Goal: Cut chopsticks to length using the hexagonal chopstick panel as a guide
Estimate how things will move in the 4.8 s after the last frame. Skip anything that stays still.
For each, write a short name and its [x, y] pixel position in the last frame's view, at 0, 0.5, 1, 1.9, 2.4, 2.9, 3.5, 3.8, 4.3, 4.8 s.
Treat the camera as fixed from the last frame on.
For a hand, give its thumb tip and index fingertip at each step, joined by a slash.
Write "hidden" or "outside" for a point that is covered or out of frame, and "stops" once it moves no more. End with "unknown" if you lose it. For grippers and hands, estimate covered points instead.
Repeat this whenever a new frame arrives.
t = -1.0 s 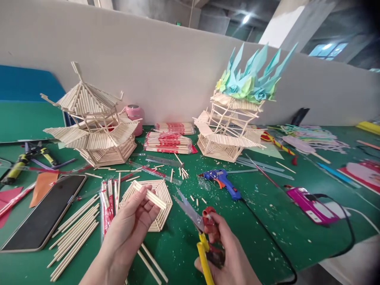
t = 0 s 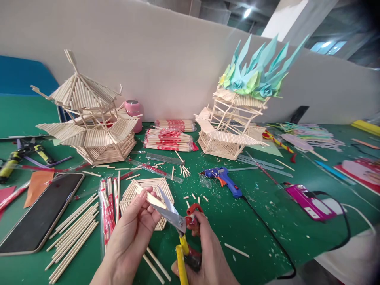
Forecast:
scissors with red and yellow handles: [183, 233] [184, 234] [185, 238] [211, 220] [218, 216] [224, 224] stops
small bunch of wooden chopsticks: [151, 198] [151, 199] [152, 200] [155, 207] [171, 242] [162, 239] [160, 233] [158, 229] stops
left hand: [146, 195]/[149, 187] [147, 196]/[149, 188] [148, 197]/[151, 189] [149, 198]/[154, 193] [180, 229]/[182, 242] [171, 224]/[175, 234] [169, 221]/[173, 232] [167, 217]/[175, 226] stops
right hand: [178, 258]/[192, 212] [180, 260]/[191, 215] [183, 256]/[186, 219] [203, 230]/[209, 213] [207, 222]/[201, 216] [159, 213]/[168, 222] [157, 210]/[164, 219] [160, 212]/[166, 228] [159, 211]/[164, 229] [157, 203]/[169, 220]

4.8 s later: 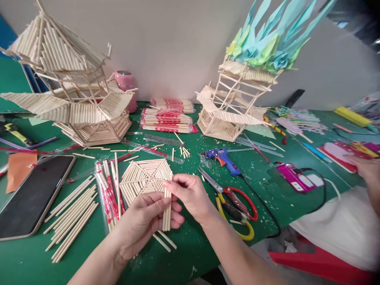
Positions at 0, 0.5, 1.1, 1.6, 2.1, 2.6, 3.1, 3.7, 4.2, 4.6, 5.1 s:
scissors with red and yellow handles: [226, 199] [226, 199] [226, 199] [226, 199] [226, 199] [222, 194] [225, 199] [216, 217] [212, 222] [214, 221] [214, 219]
small bunch of wooden chopsticks: [167, 207] [167, 205] [165, 203] [167, 203] [168, 206] [167, 207] [163, 204] [167, 210] [169, 214] [167, 217] [166, 214]
left hand: [176, 196]/[180, 203] [174, 196]/[180, 201] [176, 196]/[179, 201] [175, 197]/[179, 214] [175, 199]/[183, 212] [175, 197]/[179, 201] [171, 192]/[174, 197] [180, 197]/[180, 209] [188, 201]/[186, 217] stops
right hand: [162, 182]/[175, 197] [163, 181]/[174, 195] [162, 184]/[174, 197] [167, 190]/[172, 204] [169, 191]/[166, 204] [215, 189]/[211, 188] [239, 214]/[233, 196] [218, 235]/[210, 203] [215, 242]/[202, 215] [218, 240]/[205, 220] [217, 240]/[204, 221]

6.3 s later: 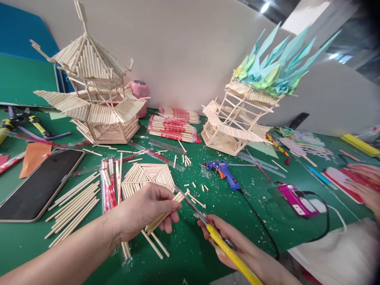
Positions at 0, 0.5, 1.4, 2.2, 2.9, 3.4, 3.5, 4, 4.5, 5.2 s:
scissors with red and yellow handles: [210, 229] [209, 227] [207, 233] [205, 236] [204, 228] [192, 234] [190, 234] [187, 235] [186, 233] [184, 229]
small bunch of wooden chopsticks: [164, 213] [163, 213] [165, 213] [165, 218] [159, 201] [166, 214] [163, 216] [158, 219] [157, 219] [155, 215]
left hand: [186, 205]/[180, 218] [188, 204]/[180, 217] [189, 202]/[178, 224] [186, 207]/[178, 229] [169, 195]/[169, 208] [165, 209]/[174, 214] [161, 211]/[172, 215] [159, 215]/[168, 216] [158, 215]/[167, 209] [162, 209]/[170, 217]
right hand: [214, 247]/[200, 222] [213, 245]/[200, 219] [203, 260]/[197, 240] [200, 266]/[199, 247] [202, 257]/[202, 238] [196, 264]/[192, 221] [194, 267]/[192, 226] [189, 269]/[188, 218] [189, 258]/[192, 211] [189, 259]/[189, 214]

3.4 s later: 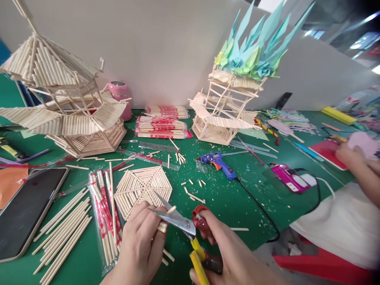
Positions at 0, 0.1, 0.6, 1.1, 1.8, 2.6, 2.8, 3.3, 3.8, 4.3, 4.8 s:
scissors with red and yellow handles: [193, 236] [191, 237] [188, 238] [187, 236] [185, 232] [183, 229] [186, 231] stops
small bunch of wooden chopsticks: [162, 223] [160, 226] [155, 230] [154, 229] [151, 226] [148, 227] [145, 228] [146, 226] [147, 222] [147, 220] [143, 218]
left hand: [160, 218]/[171, 221] [157, 221]/[169, 223] [156, 225]/[165, 224] [155, 224]/[164, 216] [157, 218]/[167, 225] [155, 217]/[162, 221] [155, 220]/[164, 219] [157, 216]/[158, 229] [158, 213]/[157, 229] [158, 212]/[157, 229] [160, 211]/[160, 215]
right hand: [200, 268]/[192, 222] [199, 271]/[192, 227] [194, 273]/[188, 220] [193, 261]/[191, 212] [194, 262]/[188, 214] [185, 256]/[185, 212] [187, 257]/[186, 219] [187, 246]/[190, 227] [184, 248]/[188, 229] [185, 251]/[188, 230] [184, 252]/[187, 229]

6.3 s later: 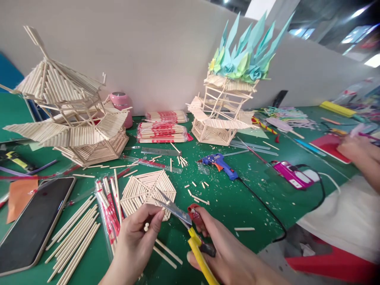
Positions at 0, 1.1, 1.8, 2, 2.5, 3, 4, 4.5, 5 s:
scissors with red and yellow handles: hidden [193, 237] [222, 206] [214, 217] [197, 227] [197, 230] [227, 196] [223, 200] [223, 200]
small bunch of wooden chopsticks: [148, 225] [149, 227] [147, 216] [148, 216] [150, 221] [148, 226] [145, 222] [150, 225] [85, 229]
left hand: [163, 212]/[164, 221] [158, 215]/[162, 217] [157, 204]/[159, 210] [158, 204]/[162, 211] [161, 215]/[165, 212] [161, 218]/[165, 215] [163, 208]/[168, 213] [161, 218]/[166, 199] [80, 234]/[89, 231]

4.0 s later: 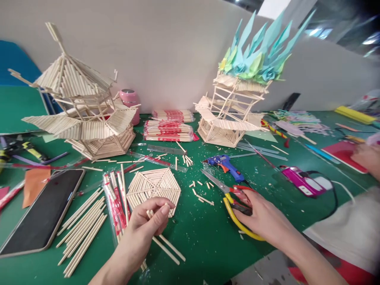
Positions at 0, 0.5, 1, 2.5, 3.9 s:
small bunch of wooden chopsticks: [152, 216] [156, 219] [93, 219] hidden hidden
pair of wooden chopsticks: [169, 249] [169, 249] [169, 249] [157, 234] [101, 230]
left hand: [169, 204]/[174, 209] [168, 213]/[172, 195] [88, 223]/[97, 221] [92, 237]/[87, 239] [95, 241]/[89, 257]
right hand: [232, 206]/[235, 194] [203, 216]/[201, 203] [183, 231]/[178, 222] [169, 240]/[162, 242] [106, 238]/[106, 236]

